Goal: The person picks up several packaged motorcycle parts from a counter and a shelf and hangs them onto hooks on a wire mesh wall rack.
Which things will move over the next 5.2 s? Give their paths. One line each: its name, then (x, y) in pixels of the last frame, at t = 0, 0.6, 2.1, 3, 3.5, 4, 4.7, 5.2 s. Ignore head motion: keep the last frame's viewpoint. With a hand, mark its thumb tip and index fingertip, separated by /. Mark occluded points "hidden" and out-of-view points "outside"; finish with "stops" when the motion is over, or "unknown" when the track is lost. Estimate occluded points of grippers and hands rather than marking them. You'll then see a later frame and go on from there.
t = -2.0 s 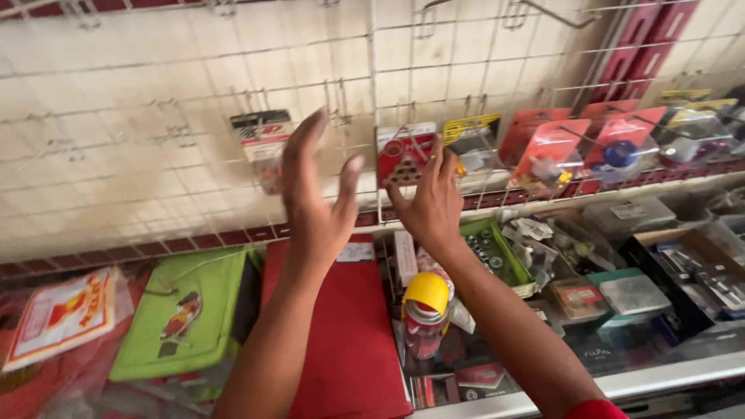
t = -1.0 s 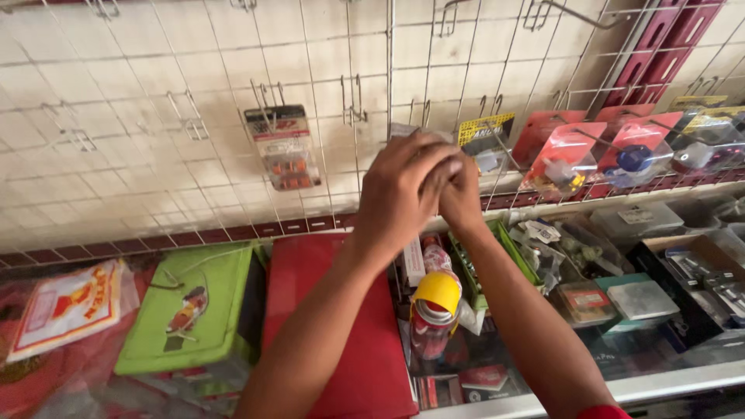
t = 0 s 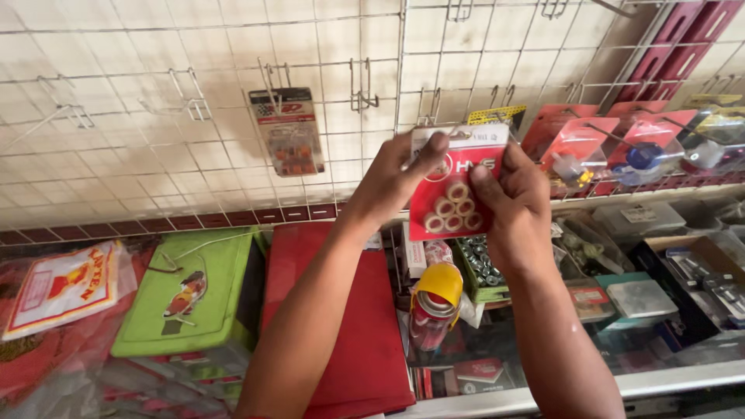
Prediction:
red HVS roller weight pack: (455, 183) (384, 149) (369, 127) stops
yellow and black pack with gold part: (498, 122) (498, 122) (498, 122) (498, 122) (498, 122) (500, 140) (511, 157) (534, 185)
left hand: (446, 143)/(453, 151) (367, 90)/(372, 101) (354, 122)/(359, 97) (354, 135)/(345, 102) (405, 153)/(344, 105) (397, 150)/(340, 103) (464, 161)/(469, 126) (455, 154)/(470, 134)
right hand: (475, 168)/(471, 141) (400, 127)/(389, 109) (373, 157)/(359, 119) (421, 193)/(406, 165) (488, 182)/(534, 148) (472, 169)/(540, 134) (472, 181)/(545, 135) (503, 214)/(568, 159)

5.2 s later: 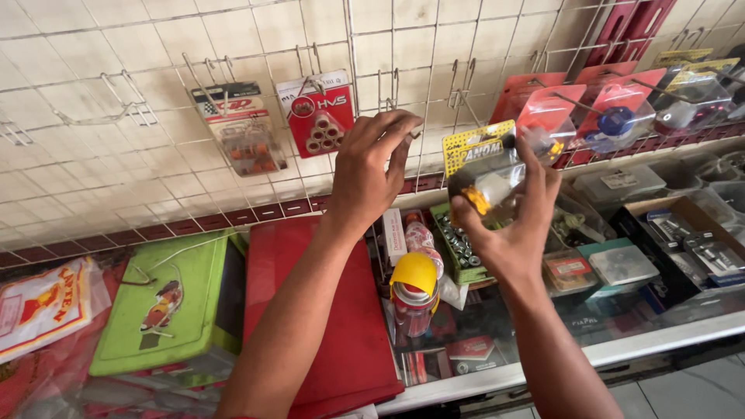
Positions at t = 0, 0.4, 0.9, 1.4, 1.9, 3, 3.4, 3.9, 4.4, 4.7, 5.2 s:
yellow and black pack with gold part: (484, 169) (509, 183) (425, 163) (405, 130) (391, 114) (397, 129) stops
orange pack with gold part: (547, 122) (547, 122) (547, 122) (547, 122) (547, 122) (547, 122) (547, 122) (549, 133) (556, 144) (572, 161) (572, 164)
left hand: (405, 141)/(418, 119) (406, 142)/(416, 116) (376, 130)/(401, 114) (381, 124)/(388, 102) (407, 135)/(412, 116) (430, 187)/(427, 175) (554, 228)/(530, 172) (627, 127)/(606, 120) (615, 125)/(587, 97) (605, 125)/(582, 111) (591, 124)/(577, 128)
right hand: (461, 201)/(522, 138) (477, 215)/(543, 149) (399, 195)/(453, 133) (384, 167)/(425, 110) (378, 156)/(409, 109) (495, 189)/(504, 185) (546, 174)/(573, 147) (522, 175)/(541, 138) (539, 191)/(551, 155) (571, 203)/(579, 163) (582, 207)/(589, 164)

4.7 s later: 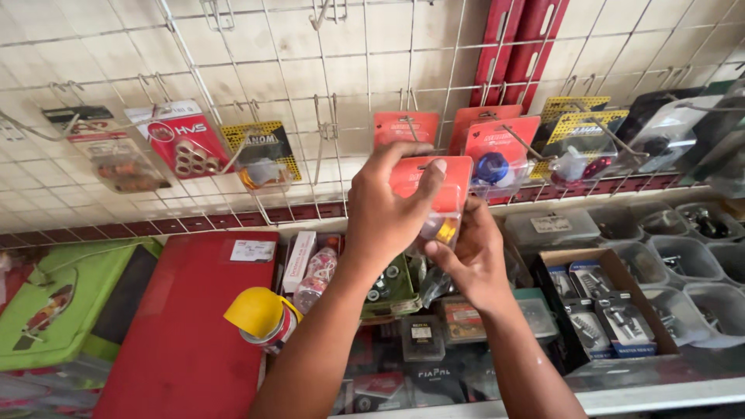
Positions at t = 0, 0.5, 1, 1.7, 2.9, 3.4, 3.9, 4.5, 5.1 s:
orange pack with gold part: (431, 199) (426, 203) (371, 216) (326, 209) (331, 154) (332, 152) (319, 155) (307, 151) (307, 151)
left hand: (440, 166)/(425, 147) (429, 164)/(430, 165) (336, 188)/(315, 162) (311, 173)/(317, 156) (328, 173)/(335, 157) (328, 176)/(337, 157) (342, 189)/(333, 160) (338, 188)/(326, 159) (422, 172)/(412, 144)
right hand: (430, 244)/(447, 200) (426, 251)/(447, 204) (378, 264)/(395, 214) (335, 248)/(350, 208) (345, 183)/(377, 141) (338, 191)/(348, 140) (391, 184)/(417, 157) (388, 174)/(448, 135) (401, 170)/(428, 140)

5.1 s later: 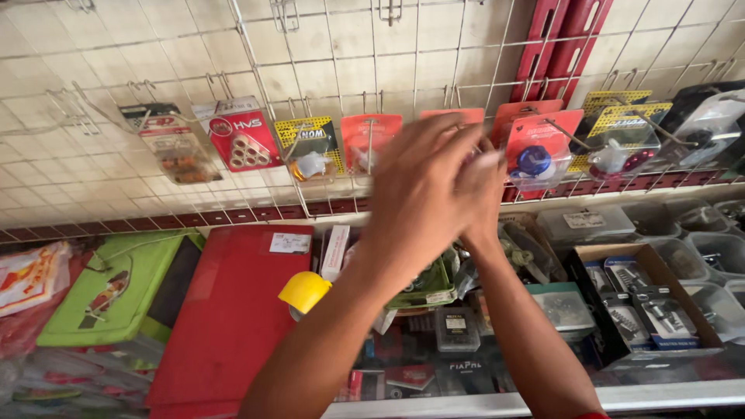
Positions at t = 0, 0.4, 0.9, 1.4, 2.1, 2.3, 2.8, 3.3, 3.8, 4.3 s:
orange pack with gold part: (370, 147) (370, 147) (370, 147) (370, 147) (378, 146) (380, 149) (376, 179) (370, 204) (323, 214) (281, 227)
orange pack with red part: (454, 134) (451, 143) (473, 186) (462, 212) (444, 231) (436, 235) (426, 243) (411, 244) (390, 234) (280, 210)
left hand: (479, 163)/(471, 136) (508, 145)/(498, 139) (492, 146)/(465, 131) (461, 148)/(448, 140) (380, 157)/(368, 116) (375, 157)/(377, 116) (370, 197)/(377, 140) (365, 226)/(373, 164) (308, 243)/(320, 175) (266, 259)/(275, 187)
right hand: (441, 165)/(467, 136) (440, 179)/(473, 145) (447, 227)/(504, 178) (454, 251)/(514, 199) (445, 269)/(489, 223) (440, 271)/(484, 224) (435, 273)/(475, 229) (434, 278)/(476, 230) (430, 275)/(479, 226) (365, 248)/(421, 191)

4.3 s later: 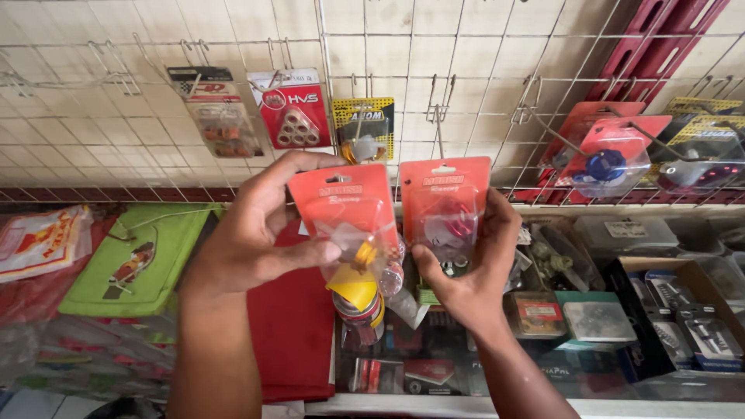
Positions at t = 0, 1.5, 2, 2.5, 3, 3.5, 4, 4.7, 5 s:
orange pack with gold part: (347, 221) (401, 216) (395, 233) (453, 199) (437, 161) (433, 159) (436, 158) (462, 166) (462, 166)
orange pack with red part: (443, 211) (424, 140) (435, 120) stops
left hand: (335, 255)/(341, 176) (398, 236)/(392, 159) (394, 255)/(381, 186) (455, 223)/(441, 146) (377, 164)/(330, 134) (384, 157)/(335, 119) (380, 187)/(328, 134) (526, 237)/(510, 211) (601, 239)/(578, 196)
right hand: (419, 248)/(485, 191) (431, 168)/(464, 130) (428, 187)/(480, 152) (459, 230)/(490, 173) (442, 181)/(470, 144) (438, 179)/(466, 152) (443, 185)/(477, 150) (584, 191)/(665, 169) (566, 190)/(663, 157)

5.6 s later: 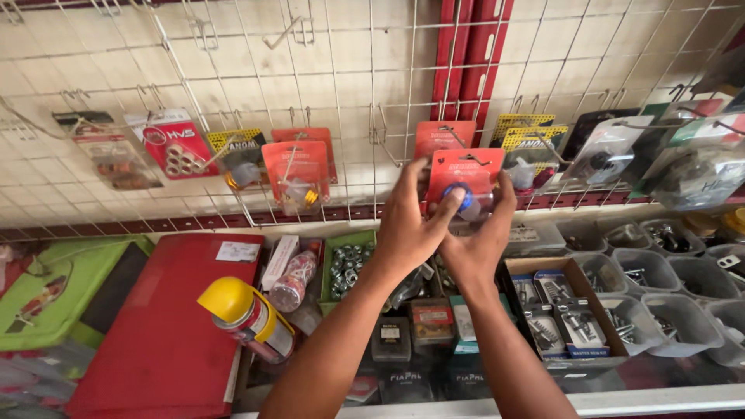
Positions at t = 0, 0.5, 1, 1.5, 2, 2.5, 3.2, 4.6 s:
orange pack with blue part: (463, 190) (470, 209) (380, 274) (360, 273) (360, 268) (353, 271) stops
orange pack with blue part: (443, 140) (443, 140) (443, 140) (443, 140) (443, 140) (443, 140) (446, 156) (489, 208)
left hand: (462, 194)/(430, 158) (488, 235)/(452, 184) (388, 280)/(374, 257) (357, 266)/(351, 259) (363, 267)/(352, 262) (407, 247)/(408, 229) (497, 162)/(476, 159) (497, 177)/(480, 155)
right hand: (432, 207)/(503, 172) (442, 245)/(519, 191) (459, 220)/(466, 202) (374, 281)/(381, 263) (376, 280)/(383, 262) (443, 200)/(471, 176) (451, 190)/(451, 175) (450, 237)/(519, 196)

